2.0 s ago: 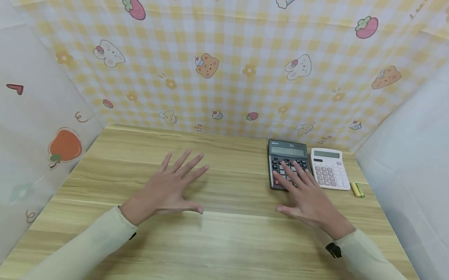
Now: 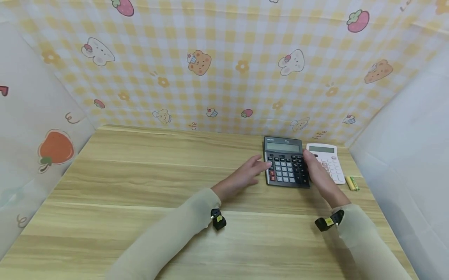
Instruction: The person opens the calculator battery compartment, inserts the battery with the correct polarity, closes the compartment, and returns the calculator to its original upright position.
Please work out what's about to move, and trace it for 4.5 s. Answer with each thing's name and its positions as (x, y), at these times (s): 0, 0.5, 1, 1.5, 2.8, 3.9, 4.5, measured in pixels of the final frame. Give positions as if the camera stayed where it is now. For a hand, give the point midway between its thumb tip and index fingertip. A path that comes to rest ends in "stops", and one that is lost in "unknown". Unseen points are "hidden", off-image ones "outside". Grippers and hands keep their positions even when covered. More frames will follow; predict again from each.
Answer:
dark gray calculator: (286, 162) (286, 162) (284, 163) (281, 164) (261, 176) (239, 181) (229, 179)
left hand: (264, 158) (268, 158) (266, 160) (262, 161) (238, 170) (212, 175) (202, 173)
right hand: (305, 149) (304, 149) (302, 150) (299, 151) (280, 158) (262, 163) (253, 162)

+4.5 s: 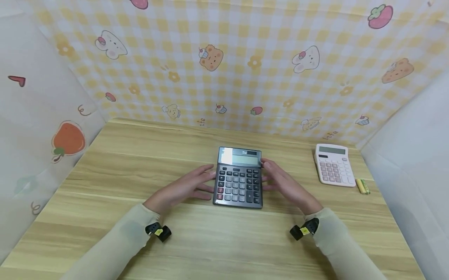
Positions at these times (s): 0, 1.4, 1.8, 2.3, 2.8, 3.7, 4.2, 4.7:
left hand: (210, 170) (210, 192) (211, 195) (211, 197) (211, 196) (213, 192) (212, 188) (213, 186)
right hand: (262, 161) (257, 151) (255, 152) (255, 154) (255, 155) (259, 154) (261, 154) (263, 152)

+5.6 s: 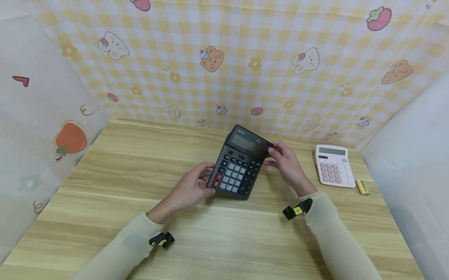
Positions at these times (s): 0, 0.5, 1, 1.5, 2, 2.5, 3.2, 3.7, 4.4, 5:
dark gray calculator: (239, 163) (239, 160) (238, 161) (238, 165) (239, 171) (243, 177) (240, 185) (239, 189) stops
black battery cover: hidden hidden hidden hidden hidden hidden (255, 178) (255, 184) (255, 189) (254, 189)
left hand: (213, 179) (213, 178) (212, 178) (214, 179) (215, 187) (212, 192) (205, 194) stops
right hand: (266, 147) (266, 145) (267, 147) (272, 148) (271, 153) (268, 162) (264, 170) (264, 173) (264, 181) (264, 179)

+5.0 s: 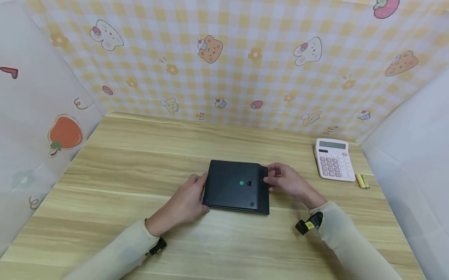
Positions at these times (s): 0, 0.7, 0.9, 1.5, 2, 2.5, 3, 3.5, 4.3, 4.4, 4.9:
left hand: (204, 192) (205, 197) (205, 197) (206, 195) (206, 193) (206, 193) (209, 188) (228, 184) (229, 188) unknown
right hand: (264, 175) (263, 173) (263, 173) (263, 173) (264, 173) (264, 173) (265, 171) (250, 181) (245, 186) stops

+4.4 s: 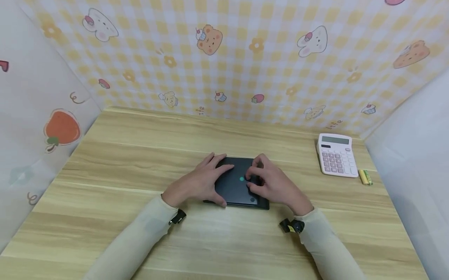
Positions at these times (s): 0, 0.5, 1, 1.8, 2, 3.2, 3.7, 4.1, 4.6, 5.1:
black battery cover: (254, 180) (254, 179) (253, 179) (254, 179) (254, 179) (257, 179) (263, 178) (270, 176) (281, 172) (287, 172)
right hand: (245, 183) (245, 182) (244, 182) (244, 181) (244, 182) (248, 184) (254, 180) (264, 180) (275, 176) (282, 176)

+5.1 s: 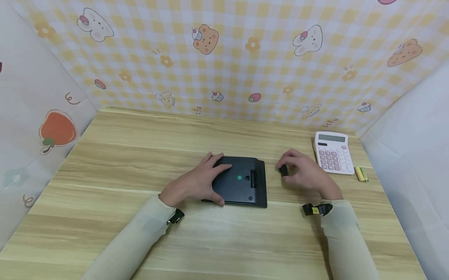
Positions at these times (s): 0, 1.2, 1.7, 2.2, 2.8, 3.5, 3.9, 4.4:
right hand: (279, 174) (282, 173) (283, 173) (301, 166) (327, 163) (362, 169) (364, 172) (361, 173)

